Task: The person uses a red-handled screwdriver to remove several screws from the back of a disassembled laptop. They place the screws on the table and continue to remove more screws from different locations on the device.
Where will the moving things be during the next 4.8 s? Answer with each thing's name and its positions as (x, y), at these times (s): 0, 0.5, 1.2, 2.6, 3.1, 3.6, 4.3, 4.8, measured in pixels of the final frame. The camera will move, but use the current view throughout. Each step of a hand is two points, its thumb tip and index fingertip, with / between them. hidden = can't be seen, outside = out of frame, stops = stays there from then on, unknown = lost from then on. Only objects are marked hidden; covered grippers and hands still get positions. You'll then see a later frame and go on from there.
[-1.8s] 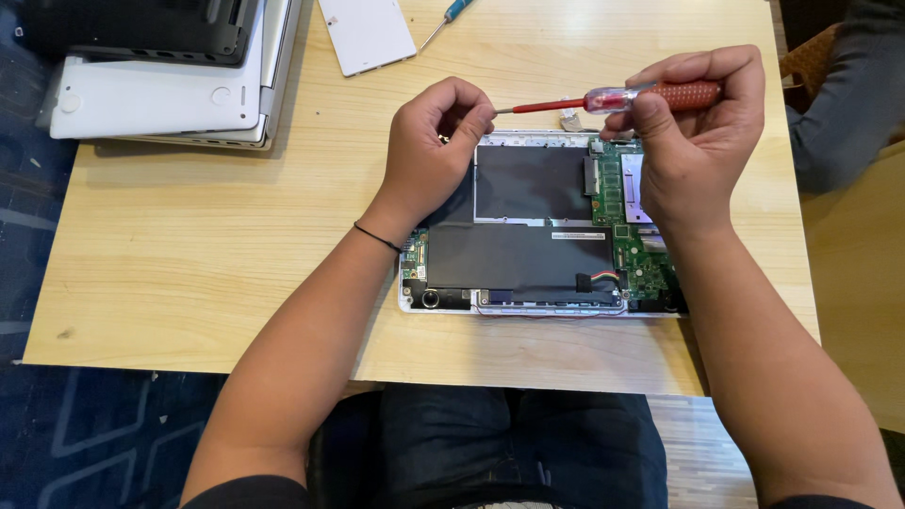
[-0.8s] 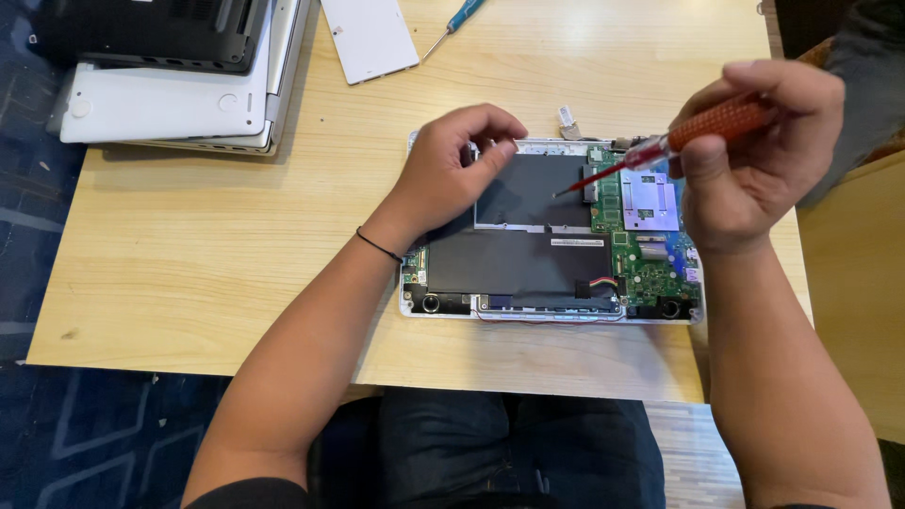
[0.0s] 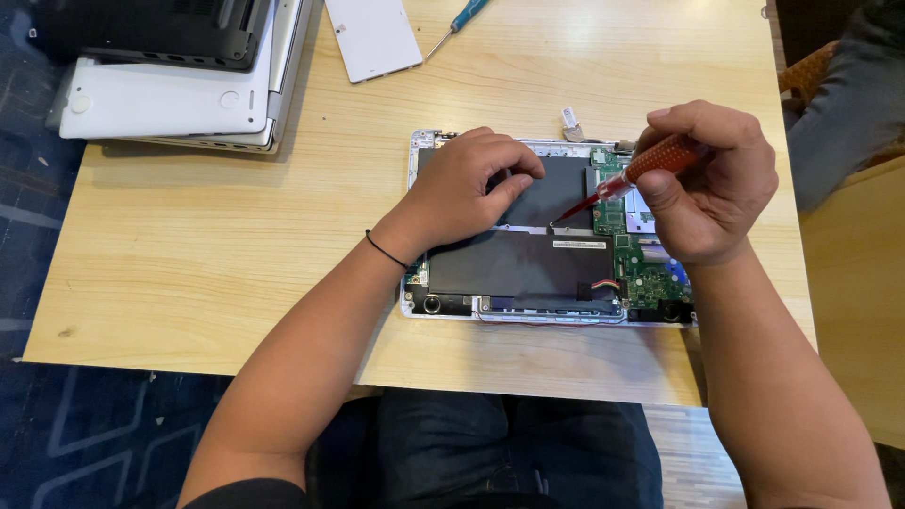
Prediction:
red-handled screwdriver: (625, 180) (622, 183) (625, 178) (637, 169) (663, 153) (669, 140) (632, 179) (623, 183)
left hand: (526, 178)/(536, 181) (532, 191)/(538, 194) (542, 226)/(550, 231) (536, 209)/(537, 211) (536, 184)/(534, 193) (532, 164)/(529, 172) (545, 202)/(552, 187) (544, 201)/(551, 192)
right hand: (647, 174)/(665, 120) (642, 179)/(660, 124) (650, 169)/(671, 113) (683, 156)/(712, 115) (735, 148)/(779, 106) (653, 144)/(785, 88) (617, 183)/(681, 130) (603, 187)/(660, 136)

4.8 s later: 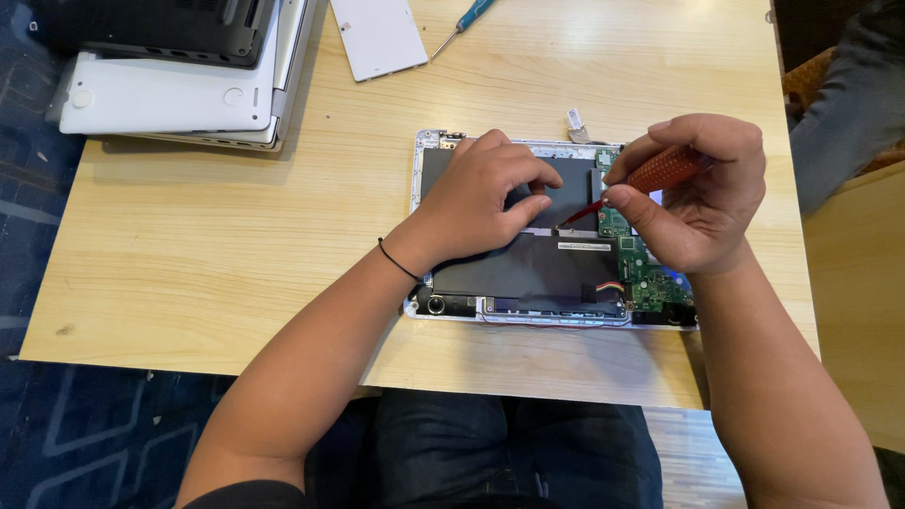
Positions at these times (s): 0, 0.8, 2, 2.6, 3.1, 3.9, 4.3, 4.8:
left hand: (548, 202)/(555, 193) (543, 219)/(551, 224) (547, 226)/(557, 229) (539, 230)/(534, 231) (537, 234)/(532, 235) (535, 221)/(539, 230) (533, 232)/(536, 235) (533, 234)/(536, 237)
right hand: (610, 188)/(669, 139) (613, 186)/(672, 131) (618, 176)/(680, 116) (625, 166)/(684, 108) (619, 175)/(677, 117) stops

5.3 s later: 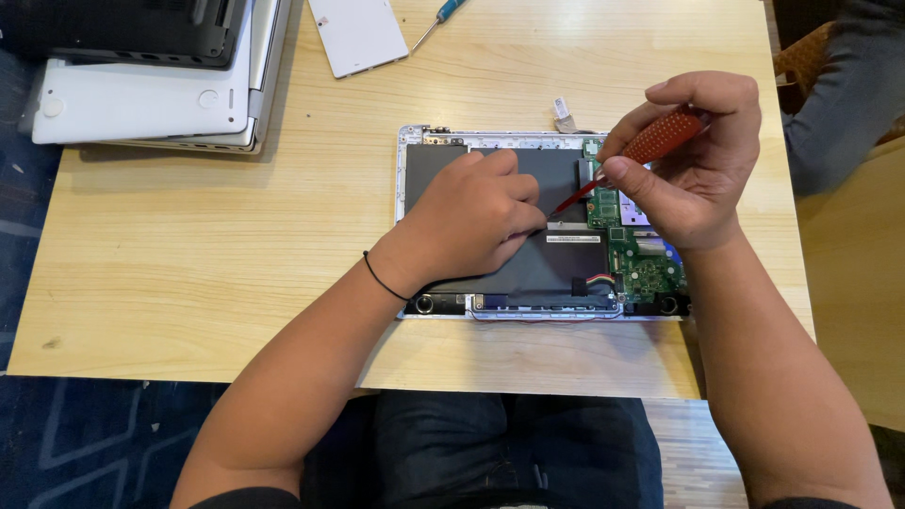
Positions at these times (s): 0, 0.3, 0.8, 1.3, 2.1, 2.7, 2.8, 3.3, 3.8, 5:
red-handled screwdriver: (622, 160) (623, 160) (621, 165) (617, 171) (612, 177) (607, 175) (606, 173) (613, 160) (618, 161) (686, 84)
left hand: (524, 224)/(528, 230) (529, 225)/(545, 229) (523, 235)/(543, 233) (535, 219)/(545, 225) (535, 217)/(540, 227) (534, 215)/(535, 230) (534, 214)/(535, 229) (531, 216)/(537, 221) (541, 219)/(537, 226) (536, 213)/(547, 224)
right hand: (605, 164)/(667, 103) (607, 163)/(667, 103) (605, 168)/(665, 106) (601, 174)/(659, 115) (593, 185)/(645, 126) (577, 182)/(633, 116) (581, 183)/(635, 116) (602, 166)/(661, 111) (606, 165)/(671, 107) (690, 63)/(779, 2)

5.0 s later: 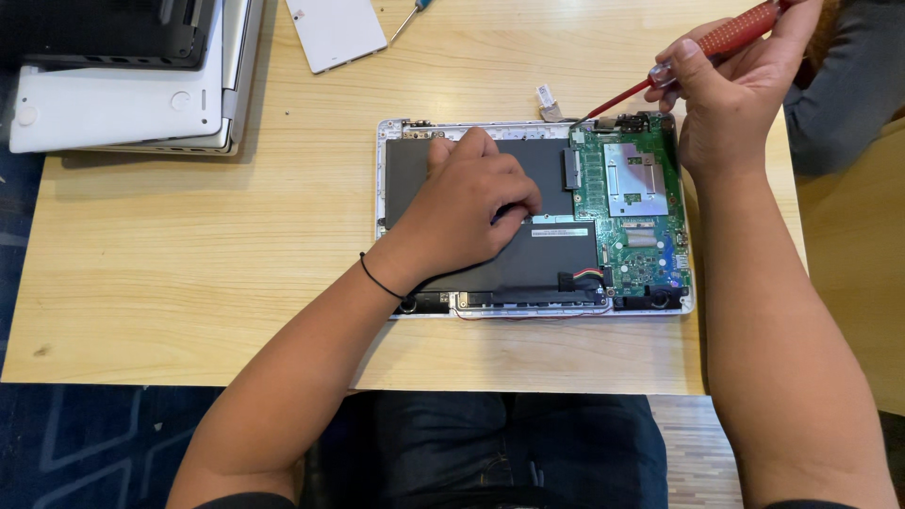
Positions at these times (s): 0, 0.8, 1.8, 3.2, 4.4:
left hand: (520, 206)/(532, 217) (518, 202)/(531, 213) (527, 206)/(531, 222) (544, 210)/(542, 217) (530, 203)/(521, 213)
right hand: (680, 42)/outside (672, 41)/outside (694, 30)/(750, 2) (691, 31)/outside (688, 30)/outside

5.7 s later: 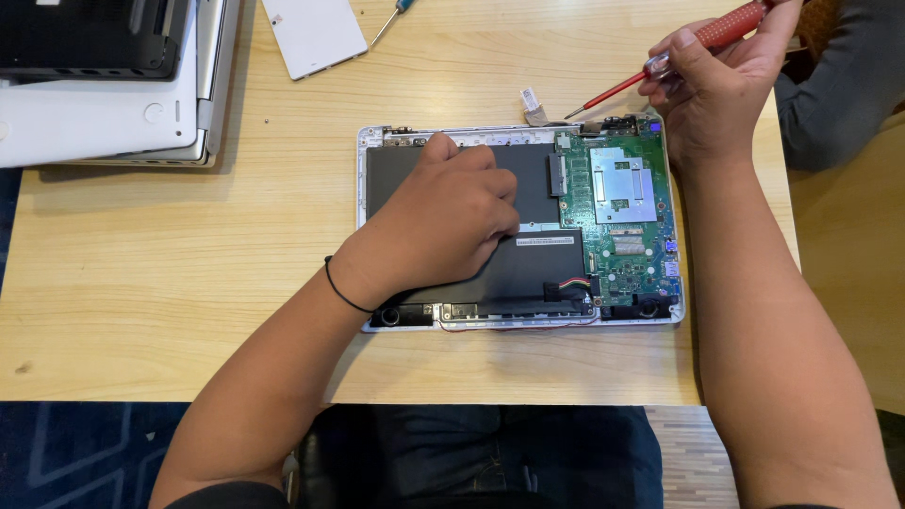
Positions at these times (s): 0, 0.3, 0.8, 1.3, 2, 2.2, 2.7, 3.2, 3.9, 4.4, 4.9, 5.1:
red-handled screwdriver: (665, 62) (666, 63) (665, 62) (666, 62) (666, 62) (675, 52) (577, 172) (606, 139) (740, 44) (733, 44) stops
left hand: (486, 220)/(486, 244) (497, 217)/(501, 238) (494, 217)/(497, 241) (491, 220)/(500, 242) (490, 207)/(502, 224) (483, 200)/(489, 215) (469, 228)/(502, 233) (517, 223)/(516, 222) (507, 195)/(509, 199) (517, 211)/(514, 221) (517, 216)/(517, 228) (504, 209)/(516, 219)
right hand: (677, 30)/outside (677, 30)/outside (675, 30)/outside (678, 33)/(735, 1) (678, 29)/outside (690, 21)/outside (571, 179)/(645, 89) (602, 135)/(685, 47) (772, 9)/outside (759, 26)/(809, 1) (751, 25)/outside (753, 24)/(801, 1)

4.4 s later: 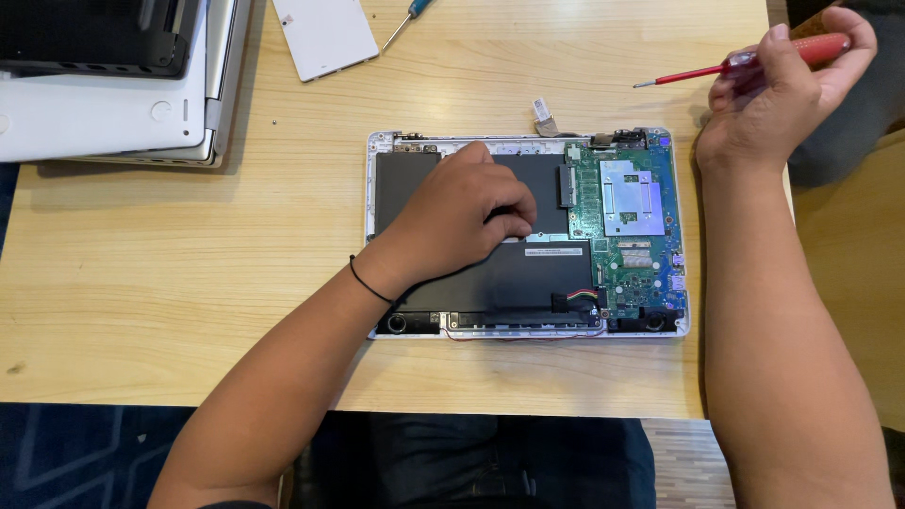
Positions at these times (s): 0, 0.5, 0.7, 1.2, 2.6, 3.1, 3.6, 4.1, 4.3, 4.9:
left hand: (528, 221)/(524, 231) (527, 226)/(527, 238) (514, 218)/(526, 229) (510, 220)/(520, 234) (513, 213)/(513, 233) (505, 213)/(504, 239) (495, 206)/(496, 239) (493, 207)/(496, 238) (499, 212)/(516, 229) (516, 226)/(531, 238)

